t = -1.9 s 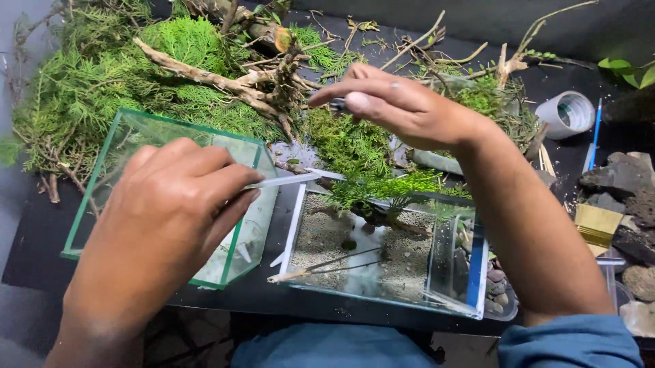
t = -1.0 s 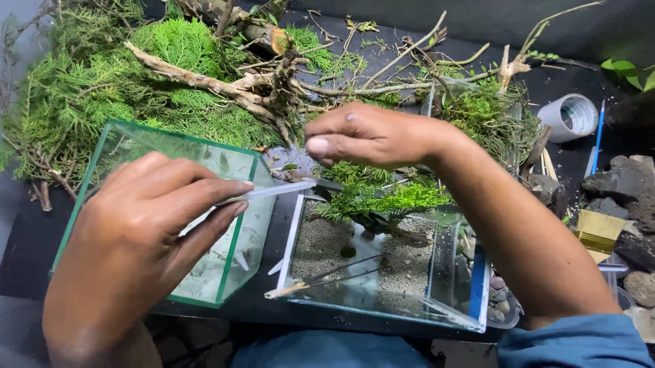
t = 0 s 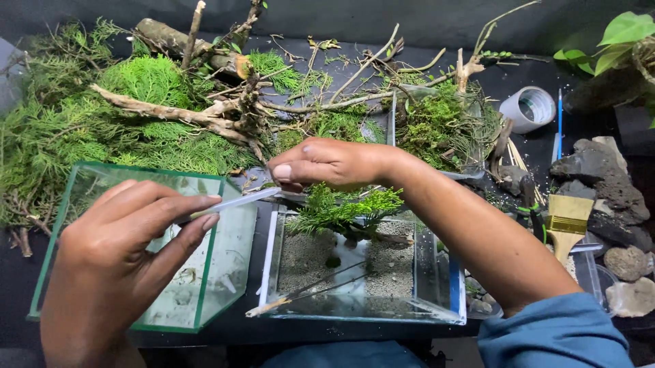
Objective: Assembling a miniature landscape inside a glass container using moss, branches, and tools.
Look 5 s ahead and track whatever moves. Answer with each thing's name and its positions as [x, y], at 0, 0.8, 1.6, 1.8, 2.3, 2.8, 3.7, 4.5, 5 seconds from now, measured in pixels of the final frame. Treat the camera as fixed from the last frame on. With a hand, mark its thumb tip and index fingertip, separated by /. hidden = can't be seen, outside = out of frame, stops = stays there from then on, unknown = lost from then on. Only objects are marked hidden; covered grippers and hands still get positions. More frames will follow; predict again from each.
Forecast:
left hand: [211, 221]/[214, 203] [206, 220]/[206, 200] [204, 219]/[201, 210] [203, 220]/[201, 209] [200, 211]/[194, 201] [200, 213]/[199, 202] [205, 215]/[204, 202] [205, 214]/[200, 205] [205, 210]/[200, 196]
right hand: [278, 173]/[297, 193] [277, 175]/[292, 191] [270, 180]/[281, 199] [273, 171]/[254, 183] [272, 169]/[275, 197] [271, 170]/[269, 195] [270, 168]/[270, 193] [272, 168]/[265, 191] [273, 167]/[258, 180]

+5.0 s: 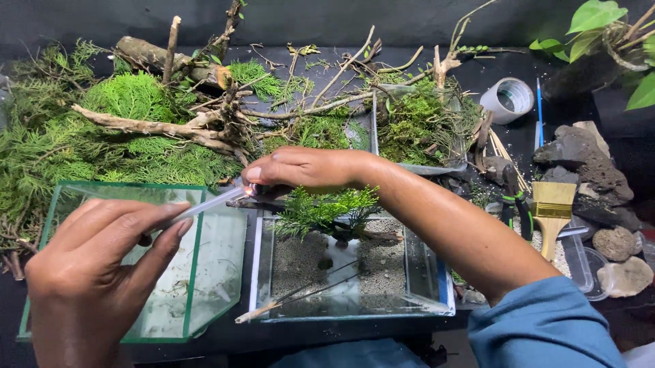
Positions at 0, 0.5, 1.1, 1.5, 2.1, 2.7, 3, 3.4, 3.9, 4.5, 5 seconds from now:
translucent glue stick: [200, 210] [200, 209] [202, 212] [202, 210] [199, 211] [200, 210] [195, 212] [190, 211] [189, 212] [182, 224] [206, 273]
lighter: [258, 189] [258, 189] [260, 191] [257, 182] [289, 98] [526, 132] [516, 224] [502, 247] hidden hidden hidden
left hand: [185, 220]/[180, 207] [185, 220]/[182, 206] [188, 224]/[185, 210] [183, 220]/[180, 209] [184, 220]/[182, 208] [185, 217]/[183, 204] [182, 221]/[178, 208] [176, 224]/[173, 204] [176, 223]/[174, 205] [173, 231]/[171, 220] [190, 286]/[186, 267]
right hand: [253, 173]/[242, 187] [250, 174]/[239, 188] [248, 177]/[269, 201] [252, 167]/[262, 190] [293, 101]/[285, 94] [521, 140]/[531, 107] [509, 230]/[506, 215] [512, 219]/[514, 206] [474, 169]/[466, 155] [420, 147]/[424, 142] [437, 142]/[430, 124]

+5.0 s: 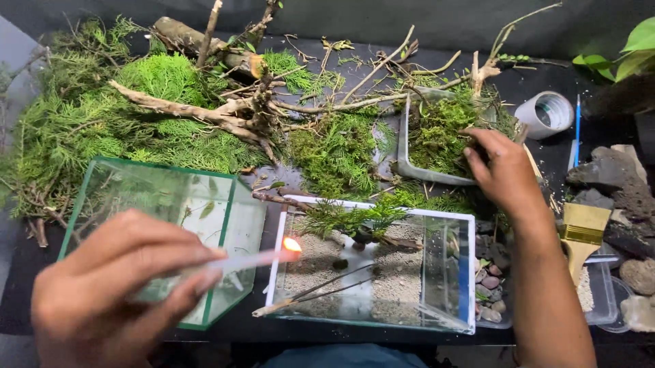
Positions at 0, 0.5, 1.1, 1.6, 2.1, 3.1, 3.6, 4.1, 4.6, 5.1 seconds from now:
translucent glue stick: [233, 264] [285, 349] [301, 355] outside hidden hidden [236, 232] [229, 244] [222, 241] [216, 237]
left hand: [218, 276]/[215, 256] [268, 360]/[270, 331] [286, 367]/[291, 340] outside/[309, 356] outside outside [224, 244]/[222, 230] [222, 256]/[209, 246] outside [212, 248]/[195, 233]
right hand: [467, 152]/[462, 132] [465, 154]/[461, 147] [466, 156]/[464, 149] [464, 158]/[464, 149] [468, 158]/[465, 151] [466, 162]/[465, 151] [472, 160]/[470, 151] [467, 168]/[462, 161] [465, 167]/[462, 161] [472, 160]/[470, 153]

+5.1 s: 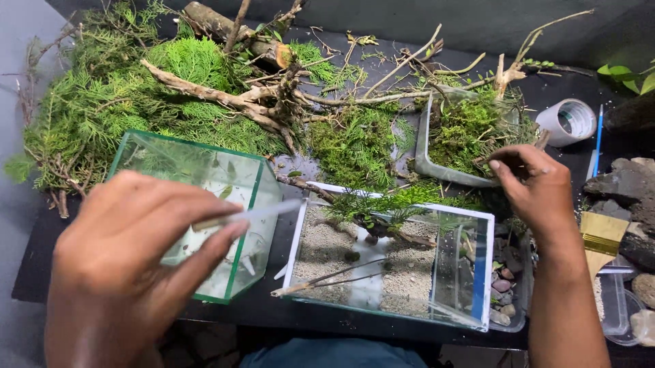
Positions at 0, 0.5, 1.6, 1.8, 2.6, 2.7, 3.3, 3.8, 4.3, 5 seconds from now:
translucent glue stick: [251, 215] [270, 192] [284, 185] [284, 185] [293, 182] [294, 182] [300, 180] [299, 176] stops
left hand: [247, 225]/[232, 210] [276, 206]/[256, 199] [286, 196]/[253, 207] [286, 197]/[252, 210] [279, 208]/[271, 211] [284, 203]/[275, 210] [305, 193]/[296, 185] [303, 193]/[287, 190] [301, 186]/[284, 187] [307, 187]/[295, 179]
right hand: [493, 163]/[492, 157] [491, 163]/[492, 157] [485, 171]/[484, 163] [486, 170]/[483, 163] [486, 171]/[483, 162] [486, 170]/[483, 163] [486, 168]/[484, 159] [484, 161]/[481, 156] [480, 163]/[477, 154] [476, 161]/[474, 156]

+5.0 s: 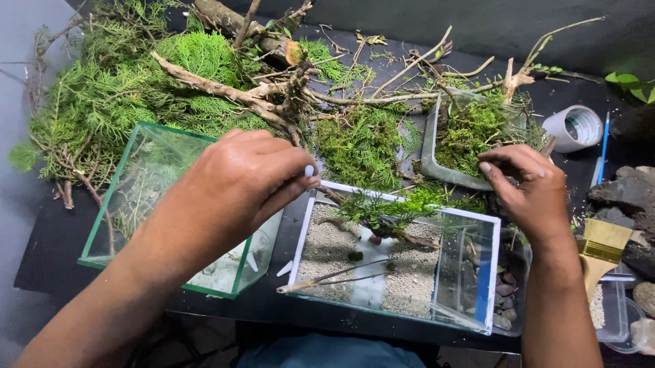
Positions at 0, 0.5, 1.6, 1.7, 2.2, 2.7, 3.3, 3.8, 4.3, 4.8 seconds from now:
translucent glue stick: [309, 171] [309, 171] [295, 168] [293, 168] [292, 173] [286, 170] [282, 165] stops
small moss tuft: hidden [480, 163] [429, 134] [401, 133] [337, 145] [326, 159] [378, 104] [508, 150] hidden hidden
left hand: [316, 184]/[304, 176] [316, 183]/[298, 181] [306, 182]/[299, 169] [302, 181]/[298, 169] [301, 184]/[296, 175] [301, 185]/[288, 177] [297, 179]/[290, 162] [300, 179]/[296, 159] [296, 176]/[293, 164] [293, 178]/[290, 165]
right hand: [482, 164]/[480, 158] [482, 165]/[479, 160] [440, 142]/[437, 128] [407, 139]/[405, 129] [346, 151]/[336, 139] [331, 165]/[326, 156] [383, 113]/[380, 98] [515, 154]/[515, 146] [470, 140]/[464, 133] [460, 141]/[462, 135]

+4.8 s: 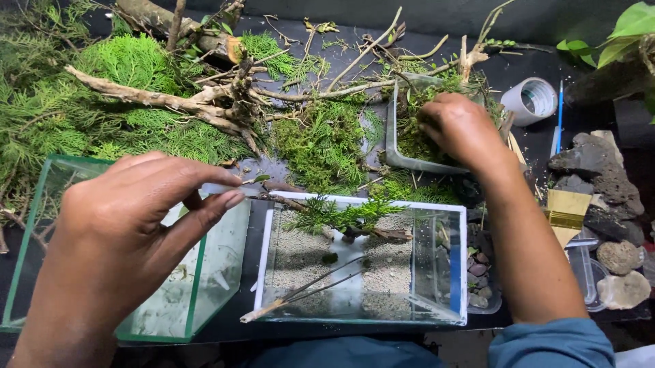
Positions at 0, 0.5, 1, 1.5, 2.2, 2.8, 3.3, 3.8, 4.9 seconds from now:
moss sprig: hidden [465, 100] [500, 95] [491, 78] [485, 51] [484, 68] [456, 82] hidden hidden
right hand: [422, 127]/[423, 120] [472, 99]/[475, 94] [503, 82]/[507, 76] [504, 96]/[495, 67] [491, 57]/[492, 44] [488, 74]/[486, 62] [452, 97]/[457, 67] [448, 107]/[447, 95] [433, 185]/[397, 184]

